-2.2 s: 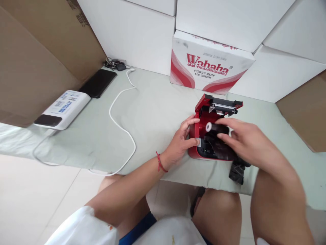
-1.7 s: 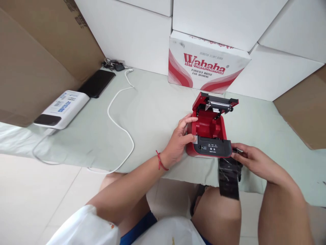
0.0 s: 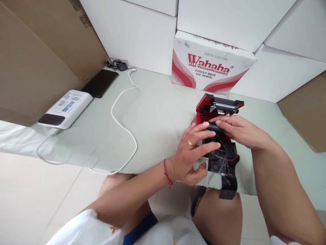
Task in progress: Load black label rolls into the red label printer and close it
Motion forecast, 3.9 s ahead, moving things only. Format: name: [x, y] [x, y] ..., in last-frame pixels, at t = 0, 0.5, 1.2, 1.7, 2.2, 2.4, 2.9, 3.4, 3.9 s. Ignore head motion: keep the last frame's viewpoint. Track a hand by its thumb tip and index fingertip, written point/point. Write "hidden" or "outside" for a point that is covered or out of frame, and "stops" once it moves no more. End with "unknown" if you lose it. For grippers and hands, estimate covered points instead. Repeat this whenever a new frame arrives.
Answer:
red label printer with hinged black lid: [216, 128] [215, 128] [214, 127] [215, 127] [215, 126] [214, 126] [215, 126] [215, 133] [212, 134]
black label roll with white core: [215, 129] [212, 132] [210, 132] [210, 127] [209, 128] [209, 126] [210, 132] [209, 132] [222, 148]
left hand: [204, 168]/[221, 149] [210, 165]/[221, 166] [211, 159]/[225, 164] [215, 158]/[222, 162] [218, 159]/[223, 160] [218, 159]/[223, 160] [219, 160]/[223, 163] [222, 164]/[227, 167] [227, 168]/[231, 161]
right hand: [211, 121]/[206, 127] [210, 133]/[211, 132] [214, 136]/[209, 135] [216, 124]/[205, 121] [215, 129]/[211, 127] [214, 126]/[214, 127] [218, 123]/[210, 124] [245, 117]/[239, 102] [235, 145]/[222, 136]

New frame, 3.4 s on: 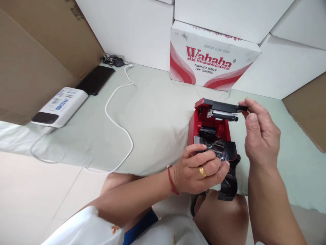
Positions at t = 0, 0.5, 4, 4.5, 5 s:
black label roll with white core: [232, 168] [232, 168] hidden [240, 154] [240, 133]
black label roll with white core: [208, 131] [219, 150] [223, 183] stops
left hand: [221, 166]/[226, 169] [225, 172]/[230, 164] [200, 141]/[198, 121] [200, 142]/[200, 124] [200, 142]/[200, 125]
right hand: [246, 116]/[240, 99] [235, 146]/[221, 135] unknown

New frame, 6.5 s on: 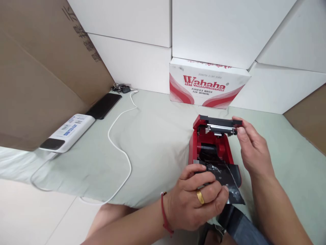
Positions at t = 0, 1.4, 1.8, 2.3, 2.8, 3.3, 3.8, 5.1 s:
black label roll with white core: [208, 150] [208, 150] [210, 153] [232, 163] [255, 173] [246, 200] stops
black label roll with white core: [229, 216] [229, 216] [229, 216] [229, 216] [229, 216] [236, 222] [283, 200] [220, 157]
left hand: [219, 193]/[229, 193] [203, 169]/[192, 125] [197, 167]/[189, 125] [195, 154]/[191, 134] [183, 163]/[182, 160] [187, 164]/[187, 159] [188, 166]/[188, 160] [189, 163]/[190, 160]
right hand: [240, 126]/[232, 118] [234, 172]/[230, 161] [237, 170]/[223, 172] unknown

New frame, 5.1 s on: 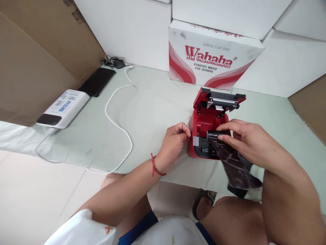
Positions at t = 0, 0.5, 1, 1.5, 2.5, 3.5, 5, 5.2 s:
red label printer with hinged black lid: [213, 127] [213, 127] [213, 127] [213, 127] [214, 133] [215, 135] [213, 127] [213, 127]
black label roll with white core: [218, 135] [211, 127] [209, 126] [209, 127] [208, 131] [220, 142] hidden [253, 131]
left hand: [187, 140]/[188, 137] [203, 157]/[209, 135] [204, 144]/[211, 142] [210, 154]/[223, 151] [217, 164]/[228, 164] [201, 135]/[193, 100] [175, 139]/[175, 137] [176, 140]/[176, 138]
right hand: [219, 133]/[213, 131] [211, 127]/[206, 123] [213, 127]/[206, 123] [213, 128]/[205, 123] [253, 114]/[242, 96] [237, 141]/[227, 137] unknown

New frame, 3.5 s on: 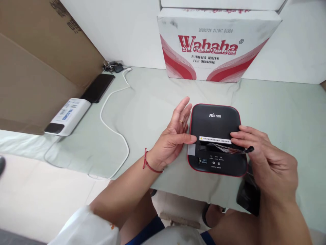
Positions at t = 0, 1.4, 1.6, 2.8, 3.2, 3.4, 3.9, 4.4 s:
red label printer with hinged black lid: [216, 140] [214, 131] [214, 131] [214, 131] [214, 131] [214, 131] [214, 131] [214, 136]
black label roll with white core: [249, 191] [249, 191] [249, 191] hidden [211, 127] [211, 125] [203, 134] [240, 200]
black label roll with white core: [224, 148] hidden [269, 135] [231, 187] stops
left hand: [199, 140]/[190, 98] [170, 145]/[169, 142] [170, 146]/[170, 144] [182, 145]/[183, 141] [181, 145]/[182, 141] [192, 159]/[196, 150] [213, 177]/[224, 181] [216, 186]/[222, 163]

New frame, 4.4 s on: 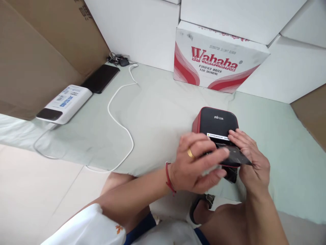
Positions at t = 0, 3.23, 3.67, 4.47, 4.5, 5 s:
black label roll with white core: [231, 174] [244, 145] [260, 154] [212, 126] [212, 126] [211, 131]
left hand: [223, 170]/[228, 153] [201, 141]/[204, 118] [201, 142]/[204, 119] [216, 168]/[224, 152] [215, 167]/[224, 153] [217, 165]/[222, 166]
right hand: [241, 148]/[229, 137] [239, 147]/[236, 138] [262, 168]/[255, 153] [216, 132]/[210, 129] [215, 132]/[210, 130] [269, 102]/[261, 97]

